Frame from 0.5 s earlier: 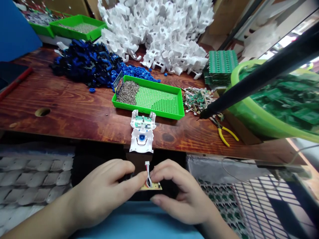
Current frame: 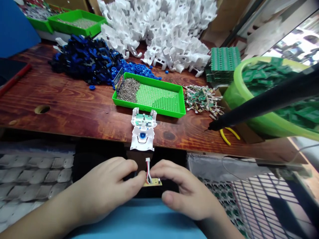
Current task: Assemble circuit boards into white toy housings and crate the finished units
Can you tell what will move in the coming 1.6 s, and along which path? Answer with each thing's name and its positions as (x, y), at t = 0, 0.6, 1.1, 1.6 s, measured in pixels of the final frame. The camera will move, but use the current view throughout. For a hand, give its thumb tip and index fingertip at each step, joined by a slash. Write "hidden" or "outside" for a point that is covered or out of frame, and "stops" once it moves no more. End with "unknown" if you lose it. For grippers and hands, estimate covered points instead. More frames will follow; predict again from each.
small circuit board with wired connector: (152, 182) (151, 189) (151, 178) (145, 169)
black plastic bracket: hidden hidden (135, 180) (141, 197)
left hand: (137, 182)/(145, 177) (145, 191)/(148, 200) (150, 180)/(148, 190) (148, 177)/(158, 174)
right hand: (160, 201)/(145, 176) (155, 198)/(145, 169) (155, 187)/(151, 157) (166, 179)/(160, 177)

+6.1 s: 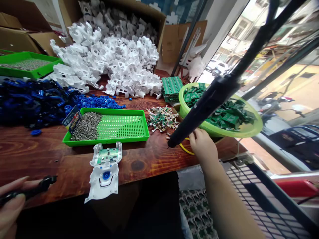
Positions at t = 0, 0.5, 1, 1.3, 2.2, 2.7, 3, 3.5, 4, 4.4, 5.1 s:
small circuit board with wired connector: hidden (163, 202) outside (123, 232) (122, 233) (117, 229) (154, 191) (119, 229) (118, 232) (120, 229) (116, 226)
black plastic bracket: hidden outside hidden hidden hidden hidden (110, 234) (111, 233) (112, 230) (113, 234) (110, 228)
right hand: (190, 132)/(189, 128) (174, 204)/(177, 201) outside (138, 231)/(131, 213) (127, 230)/(121, 227) (134, 224)/(122, 225) (156, 200)/(153, 193) (133, 228)/(121, 229) (136, 229)/(120, 229) (137, 225)/(124, 226) (136, 226)/(117, 227)

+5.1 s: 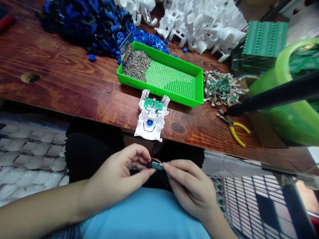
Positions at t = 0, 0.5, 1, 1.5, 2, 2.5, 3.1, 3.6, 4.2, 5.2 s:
small circuit board with wired connector: (157, 165) (154, 163) (152, 159) (156, 164) (154, 160) (155, 156) (156, 153) (157, 157) (155, 155) (154, 153)
black plastic bracket: (152, 164) (147, 161) (145, 157) (150, 161) (148, 156) (149, 152) (149, 150) (151, 153) (149, 152) (153, 160)
left hand: (155, 167)/(152, 161) (153, 167)/(153, 161) (150, 160)/(150, 156) (154, 165)/(156, 159) (152, 161)/(152, 156) (152, 154)/(150, 150) (154, 154)/(151, 148) (155, 157)/(156, 150) (154, 156)/(153, 149) (153, 153)/(153, 150)
right hand: (172, 174)/(162, 167) (168, 170)/(156, 163) (166, 170)/(152, 160) (166, 175)/(158, 163) (155, 177)/(157, 160) (155, 171)/(157, 151) (158, 169)/(161, 150) (162, 170)/(161, 155) (163, 167)/(158, 156) (154, 168)/(161, 148)

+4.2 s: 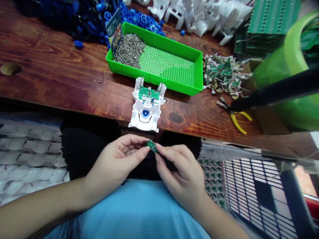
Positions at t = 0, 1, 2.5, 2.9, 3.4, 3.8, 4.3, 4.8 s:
small circuit board with wired connector: (152, 146) (151, 144) (147, 189) (145, 199) (143, 194) (143, 192) (142, 205) (143, 210)
black plastic bracket: (146, 143) (150, 151) (152, 179) (153, 188) (147, 183) (147, 183) (149, 194) (151, 200)
left hand: (151, 147)/(150, 140) (150, 144)/(149, 141) (126, 182)/(144, 183) (128, 194)/(153, 197) (128, 188)/(145, 192) (123, 190)/(142, 190) (122, 206)/(145, 199) (126, 205)/(149, 204)
right hand: (160, 158)/(155, 147) (152, 159)/(158, 139) (160, 197)/(153, 166) (155, 205)/(151, 180) (156, 192)/(157, 184) (156, 191)/(155, 188) (154, 208)/(148, 171) (157, 235)/(143, 186)

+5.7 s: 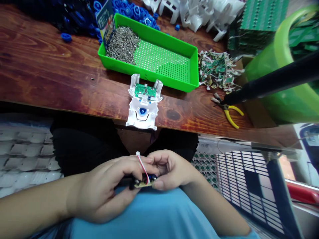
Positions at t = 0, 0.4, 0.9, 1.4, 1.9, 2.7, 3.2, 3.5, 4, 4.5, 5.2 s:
small circuit board with wired connector: (144, 184) (141, 167) (142, 158) (144, 158) (142, 154) (142, 152) (142, 153) (141, 163) (139, 171) (140, 160) (138, 178)
black plastic bracket: (142, 179) (137, 165) (137, 156) (138, 156) (136, 153) (136, 150) (136, 153) (137, 159) (134, 168) (136, 158) (132, 176)
left hand: (130, 188)/(145, 181) (139, 175)/(145, 163) (146, 161)/(142, 155) (146, 160)/(142, 153) (144, 156)/(141, 150) (142, 154)/(137, 147) (142, 155)/(137, 148) (138, 162)/(145, 154) (134, 168)/(150, 161) (139, 161)/(147, 156) (127, 176)/(151, 167)
right hand: (154, 192)/(144, 171) (150, 171)/(137, 164) (150, 160)/(140, 165) (150, 160)/(140, 166) (151, 167)/(151, 151) (148, 159)/(145, 154) (151, 160)/(147, 154) (153, 167)/(148, 164) (153, 172)/(148, 170) (148, 167)/(151, 157) (152, 175)/(148, 174)

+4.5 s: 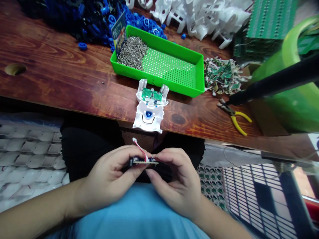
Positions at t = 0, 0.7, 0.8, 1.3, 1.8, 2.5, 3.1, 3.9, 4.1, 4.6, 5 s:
small circuit board with wired connector: (146, 162) (143, 180) (142, 180) (148, 175) (146, 179) (146, 154) (154, 172) (152, 112) (149, 120) (139, 130) (139, 133)
black plastic bracket: (142, 160) (138, 178) (138, 178) (144, 174) (144, 166) (143, 156) (153, 186) (153, 118) (149, 126) (142, 138) (145, 141)
white toy housing with green board and blue button: (150, 108) (150, 108) (150, 108) (150, 108) (150, 108) (150, 108) (150, 108) (153, 111) (150, 117) (142, 125) (142, 126)
left hand: (144, 163)/(152, 159) (131, 178)/(157, 170) (132, 177)/(155, 171) (132, 172)/(152, 171) (137, 176)/(152, 177) (153, 159)/(156, 143) (115, 197)/(142, 143) (143, 127)/(152, 128) (144, 139)/(154, 132) (146, 147)/(152, 131) (150, 137)/(154, 133)
right hand: (153, 170)/(156, 160) (157, 178)/(153, 176) (158, 177)/(153, 176) (158, 181)/(157, 175) (150, 183)/(145, 183) (149, 169)/(152, 153) (156, 191)/(163, 160) (156, 126)/(154, 110) (155, 133)/(150, 118) (146, 141)/(142, 130) (150, 143)/(143, 133)

